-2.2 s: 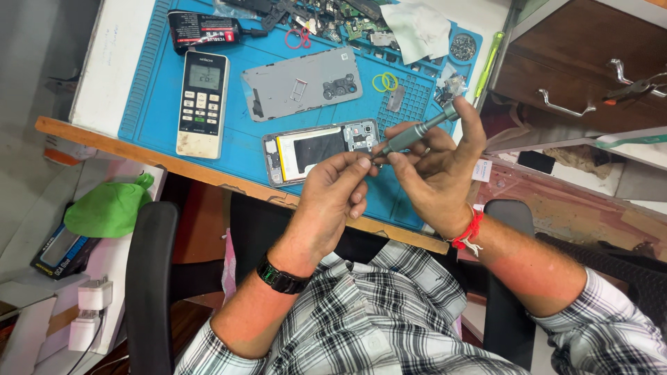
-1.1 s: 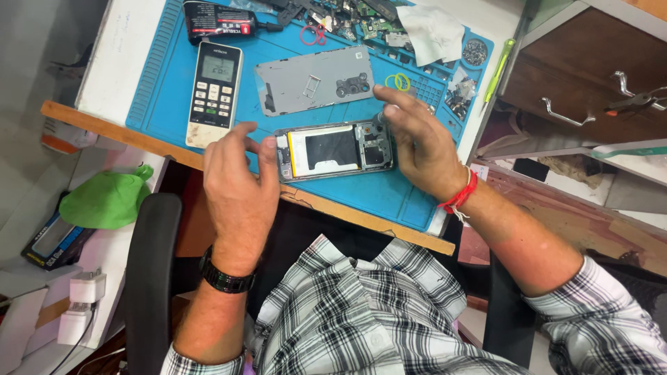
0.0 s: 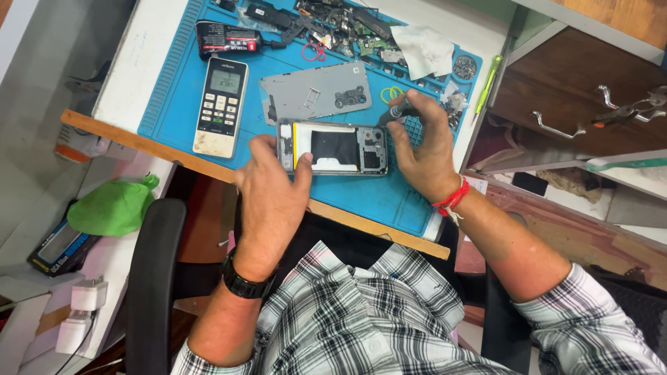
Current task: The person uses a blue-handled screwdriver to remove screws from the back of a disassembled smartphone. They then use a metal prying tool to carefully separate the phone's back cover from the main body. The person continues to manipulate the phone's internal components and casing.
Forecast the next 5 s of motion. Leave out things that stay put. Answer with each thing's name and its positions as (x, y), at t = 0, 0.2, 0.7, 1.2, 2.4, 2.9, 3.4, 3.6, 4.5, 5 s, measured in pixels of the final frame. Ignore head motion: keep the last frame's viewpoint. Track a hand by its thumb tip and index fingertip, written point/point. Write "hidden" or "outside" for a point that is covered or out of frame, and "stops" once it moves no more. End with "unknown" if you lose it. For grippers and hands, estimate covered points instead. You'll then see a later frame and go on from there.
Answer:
blue-grey precision screwdriver: (394, 114) (405, 101) (447, 74) (333, 74) (418, 81) (432, 98) (433, 94) (424, 93) (421, 106) (409, 119)
opened smartphone body with exposed battery: (332, 148) (337, 133) (334, 146) (332, 162) stops
left hand: (308, 157)/(276, 143) (313, 136)/(285, 114) (388, 126)/(384, 118) (353, 159)/(342, 145) (368, 195)/(361, 152) (366, 196)/(369, 154) (367, 194)/(368, 153) (369, 193)/(369, 153) stops
right hand: (391, 123)/(411, 90) (393, 120)/(432, 78) (426, 95)/(491, 53) (327, 99)/(348, 36) (400, 86)/(406, 72) (415, 112)/(447, 69) (416, 111)/(461, 69) (411, 111)/(454, 70) (409, 122)/(450, 79) (397, 136)/(430, 95)

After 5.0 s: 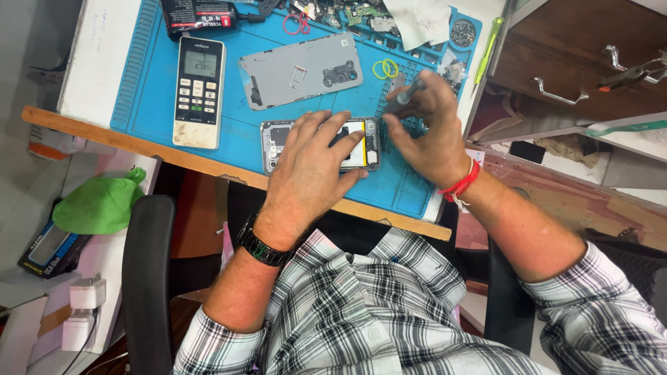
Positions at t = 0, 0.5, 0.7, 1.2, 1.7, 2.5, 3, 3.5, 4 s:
blue-grey precision screwdriver: (400, 100) (388, 110) (391, 109) (390, 112) (393, 100) (408, 90) (403, 96) (392, 116) (381, 122)
right hand: (389, 119)/(422, 72) (394, 114)/(403, 86) (392, 116)/(404, 88) (390, 121)/(401, 94) (389, 118)/(416, 72) (397, 111)/(440, 59) (394, 120)/(432, 66) (384, 133)/(410, 91) (386, 130)/(395, 109)

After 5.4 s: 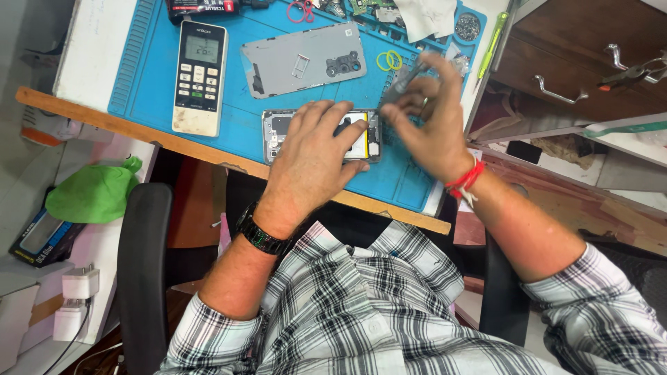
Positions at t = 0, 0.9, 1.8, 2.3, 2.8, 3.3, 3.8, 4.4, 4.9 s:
blue-grey precision screwdriver: (402, 85) (417, 99) (409, 117) (395, 131) (395, 131) (395, 131) (423, 50) (412, 113) (404, 121)
right hand: (391, 109)/(427, 58) (402, 118)/(445, 69) (394, 133)/(428, 96) (397, 142)/(408, 124) (399, 137)/(413, 117) (390, 143)/(415, 108) (411, 72)/(462, 21) (398, 139)/(441, 82) (391, 146)/(431, 90)

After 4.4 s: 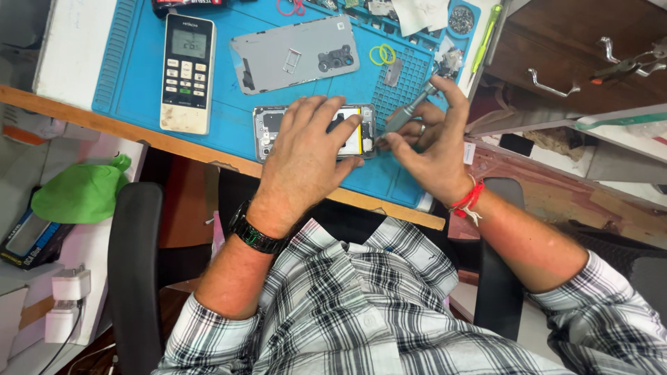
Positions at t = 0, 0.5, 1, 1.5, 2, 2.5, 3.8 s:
blue-grey precision screwdriver: (407, 109) (399, 118) (397, 120) (384, 148) (377, 160) (380, 156) (448, 105)
right hand: (393, 136)/(436, 79) (386, 144)/(426, 87) (385, 145)/(423, 88) (381, 163)/(391, 142) (381, 164)/(384, 152) (382, 162)/(392, 146) (431, 126)/(480, 70)

